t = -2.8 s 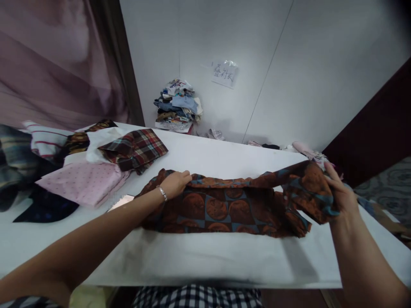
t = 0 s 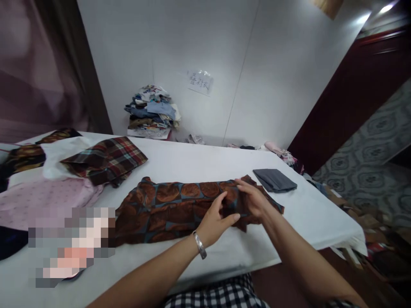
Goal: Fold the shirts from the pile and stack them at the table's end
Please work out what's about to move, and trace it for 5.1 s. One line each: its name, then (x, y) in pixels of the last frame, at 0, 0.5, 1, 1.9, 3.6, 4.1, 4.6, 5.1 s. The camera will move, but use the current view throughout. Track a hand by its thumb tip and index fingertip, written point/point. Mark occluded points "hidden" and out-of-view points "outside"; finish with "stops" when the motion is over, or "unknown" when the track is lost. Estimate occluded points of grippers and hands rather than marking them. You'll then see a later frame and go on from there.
brown and teal patterned shirt: (193, 210) (207, 203) (207, 201) (236, 196) (208, 206) (222, 199) stops
left hand: (236, 217)/(227, 193) (217, 210)/(225, 199) unknown
right hand: (238, 186)/(235, 178) (242, 195)/(236, 186) (247, 185)/(234, 179) (248, 178)/(247, 178) (246, 182)/(245, 181) (235, 193)/(232, 188) (236, 197)/(234, 190) (228, 199)/(227, 191)

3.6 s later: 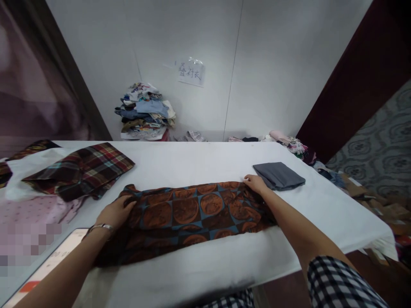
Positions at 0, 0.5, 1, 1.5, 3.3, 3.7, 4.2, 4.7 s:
brown and teal patterned shirt: (193, 218) (194, 221) (194, 221) (194, 221) hidden (243, 226) (252, 226) (235, 233)
right hand: (244, 181)/(244, 180) (231, 195)/(228, 189) (232, 200)/(231, 192) (223, 203)/(223, 193) (224, 205)/(222, 196) stops

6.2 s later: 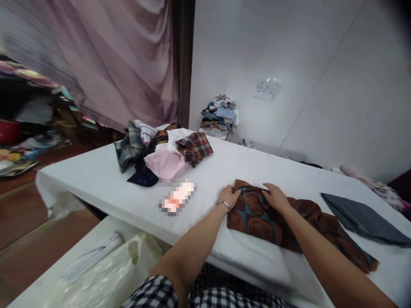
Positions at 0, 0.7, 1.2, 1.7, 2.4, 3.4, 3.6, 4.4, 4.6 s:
brown and teal patterned shirt: (286, 222) (280, 217) (279, 217) (258, 208) (279, 214) (281, 214) (282, 214) stops
left hand: (240, 191)/(236, 191) (238, 189)/(234, 188) (242, 195)/(237, 185) (221, 185)/(218, 175) (250, 197)/(246, 189) (264, 233)/(264, 213) (258, 239)/(264, 219) (257, 225)/(260, 222) (263, 205)/(264, 199)
right hand: (263, 193)/(261, 186) (267, 231)/(263, 218) (257, 232)/(256, 215) (254, 210)/(249, 198) (277, 210)/(277, 200) (289, 230)/(288, 212) (294, 234)/(295, 218) (299, 241)/(297, 232) (308, 250)/(305, 248)

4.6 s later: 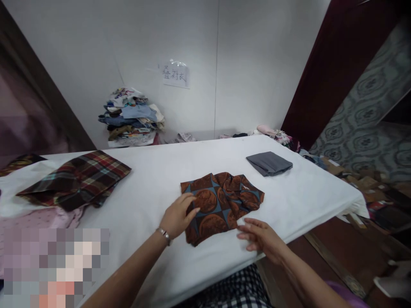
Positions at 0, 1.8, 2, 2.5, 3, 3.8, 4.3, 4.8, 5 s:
brown and teal patterned shirt: (220, 204) (204, 219) (205, 219) (204, 223) (205, 220) (204, 224) (205, 221) (198, 206) (193, 199)
left hand: (197, 208)/(198, 201) (179, 229)/(172, 211) (178, 209)/(175, 205) (177, 227)/(176, 219) (188, 205)/(185, 203) (205, 220)/(200, 203) (180, 207)/(172, 205) (176, 197)/(179, 186) (177, 190)/(170, 182)
right hand: (243, 224)/(243, 220) (237, 224)/(229, 216) (230, 201)/(231, 191) (231, 213)/(228, 202) (218, 198)/(216, 192) (205, 212)/(203, 199) (225, 194)/(227, 187) (216, 187)/(211, 179) (208, 179)/(207, 170)

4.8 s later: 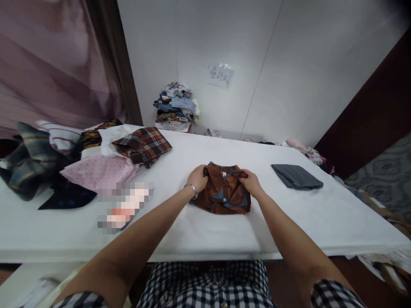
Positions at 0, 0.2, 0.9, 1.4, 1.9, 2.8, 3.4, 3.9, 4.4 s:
brown and teal patterned shirt: (222, 189) (218, 183) (216, 183) (216, 183) (216, 183) (260, 173) (295, 171) (295, 170) (288, 171)
left hand: (206, 176)/(209, 169) (206, 172)/(201, 163) (209, 194)/(215, 189) (214, 183)/(212, 175) (210, 193)/(217, 187) unknown
right hand: (240, 180)/(236, 172) (233, 171)/(233, 162) (231, 197)/(219, 190) (216, 184)/(216, 175) (228, 195)/(225, 198) (271, 172)/(267, 170) (305, 167)/(301, 168) (304, 174)/(302, 173) (292, 177)/(294, 174)

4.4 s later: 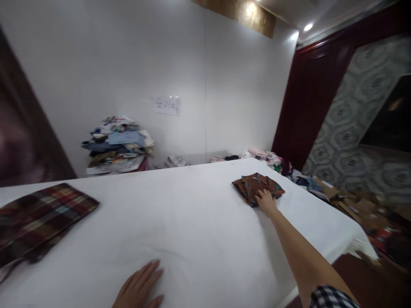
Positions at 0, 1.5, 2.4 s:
red and brown plaid shirt: (42, 221) (80, 213) (154, 232)
left hand: (154, 295)/(166, 269) outside (120, 259)/(132, 237)
right hand: (256, 195)/(257, 191) (173, 274)/(162, 270) (181, 243)/(181, 233)

